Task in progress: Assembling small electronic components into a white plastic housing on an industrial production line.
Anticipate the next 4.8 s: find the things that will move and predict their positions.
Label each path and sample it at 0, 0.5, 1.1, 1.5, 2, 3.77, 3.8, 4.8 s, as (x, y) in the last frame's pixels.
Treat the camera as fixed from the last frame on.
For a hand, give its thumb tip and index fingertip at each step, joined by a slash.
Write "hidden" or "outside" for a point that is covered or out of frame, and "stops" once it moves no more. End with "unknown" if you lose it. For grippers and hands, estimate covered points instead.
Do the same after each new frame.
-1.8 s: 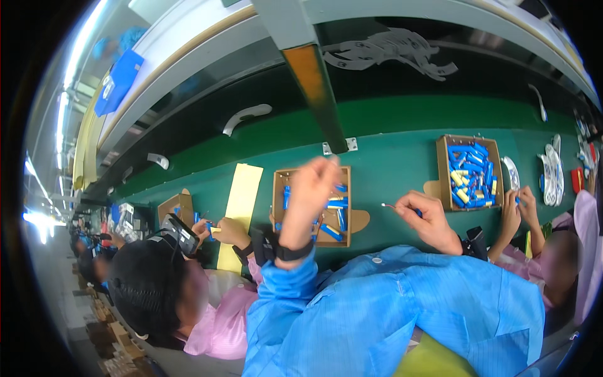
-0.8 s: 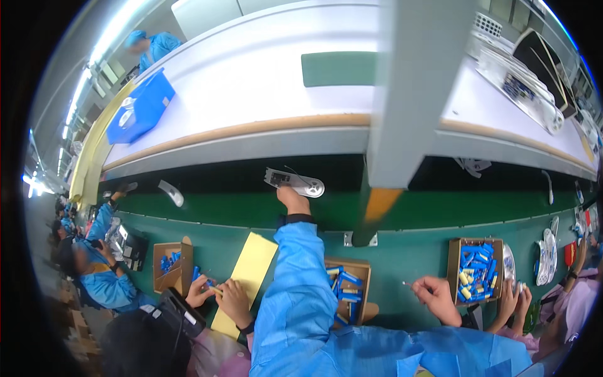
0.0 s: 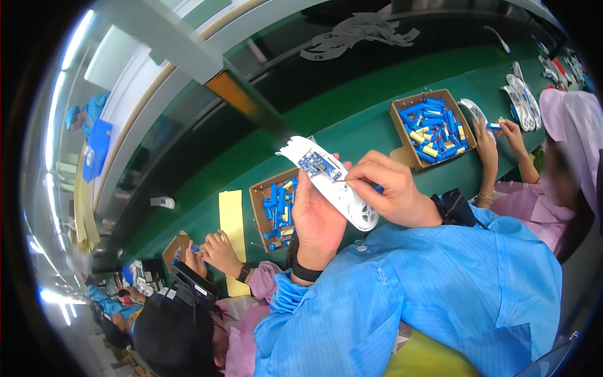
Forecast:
white plastic housing with circuit board: (330, 182) (324, 164) (326, 167) (328, 171) (331, 174) (331, 180) (331, 182) (327, 190)
blue battery with yellow pad and wire: (376, 188) (374, 187) hidden hidden hidden (361, 185) (360, 185) (335, 189)
left hand: (298, 172)/(322, 153) (302, 172)/(312, 139) (311, 186)/(308, 144) unknown
right hand: (354, 184)/(352, 179) (354, 173)/(358, 171) (355, 172)/(360, 172) (353, 176)/(360, 174) (353, 178)/(359, 177) (355, 189)/(348, 177) (357, 190)/(347, 177) (338, 201)/(335, 180)

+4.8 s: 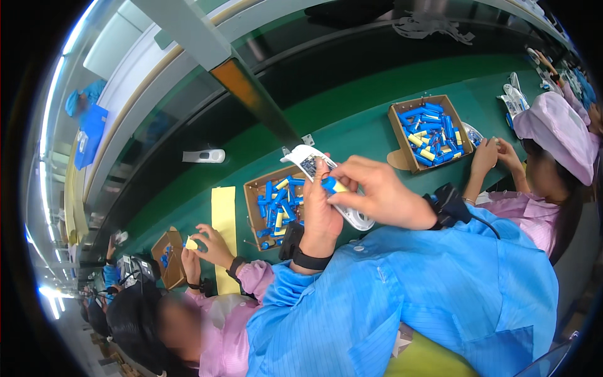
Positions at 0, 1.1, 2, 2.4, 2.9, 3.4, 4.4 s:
blue battery with yellow pad and wire: (336, 187) (320, 196) (332, 201) (338, 204) stops
left hand: (315, 162)/(328, 157) (284, 167)/(317, 156) (328, 177)/(315, 166) (326, 175)/(322, 166) (304, 166)/(317, 166) (310, 169)/(322, 168) (310, 173)/(327, 172)
right hand: (339, 198)/(336, 177) (355, 166)/(353, 165) (346, 183)/(351, 181) (350, 188)/(353, 186) (354, 198)/(361, 195) (352, 196)/(359, 194) (352, 195)/(354, 192)

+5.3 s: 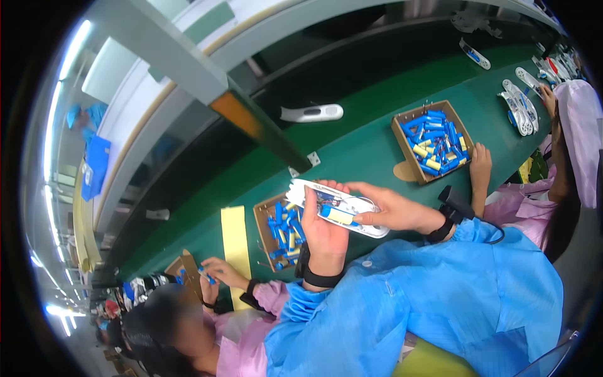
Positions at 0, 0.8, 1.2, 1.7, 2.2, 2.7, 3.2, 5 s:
white plastic housing with circuit board: (337, 207) (394, 73) stops
blue battery with yellow pad and wire: (340, 216) (391, 77) stops
white plastic housing with circuit board: (313, 113) (326, 106) (319, 121) (339, 214) (367, 237) (328, 197) (329, 212) (340, 219)
left hand: (302, 190)/(322, 181) (330, 191)/(338, 183) (330, 182)/(345, 176) (326, 175)/(357, 171) (363, 208)/(386, 204) (308, 193)/(326, 168) (326, 195)/(334, 185) (309, 198)/(334, 191)
right hand: (357, 220)/(343, 191) (344, 117)/(347, 104) (348, 138)/(346, 115) (372, 180)/(355, 186) (382, 207)/(346, 188) (364, 187)/(355, 175) (361, 198)/(358, 193) (365, 221)/(371, 219)

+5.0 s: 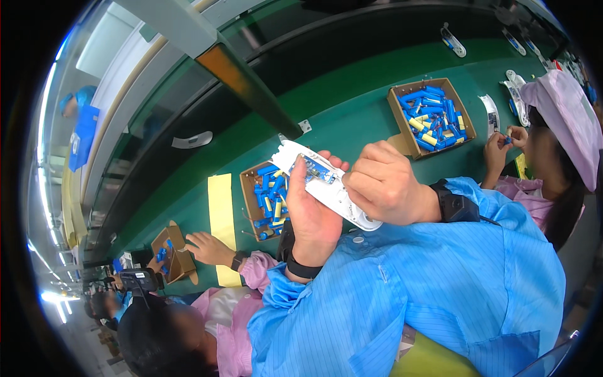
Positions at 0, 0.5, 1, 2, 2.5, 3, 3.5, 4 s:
white plastic housing with circuit board: (326, 184) (324, 184) (327, 185) (316, 185) (328, 191) (333, 183) (344, 167) (327, 179)
blue battery with wire: hidden hidden hidden hidden hidden hidden (376, 154) (342, 153)
left hand: (294, 159)/(321, 154) (298, 159)/(322, 154) (332, 174)/(325, 153) (305, 169)/(336, 163) (304, 167)/(328, 169) (312, 159)/(334, 163) (368, 161)/(362, 146) (337, 163)/(331, 151)
right hand: (353, 187)/(360, 185) (354, 187)/(353, 183) (351, 181)/(353, 178) (344, 186)/(350, 180) (348, 156)/(352, 152) (405, 108)/(408, 106) (376, 168)/(377, 150) (420, 97)/(411, 91)

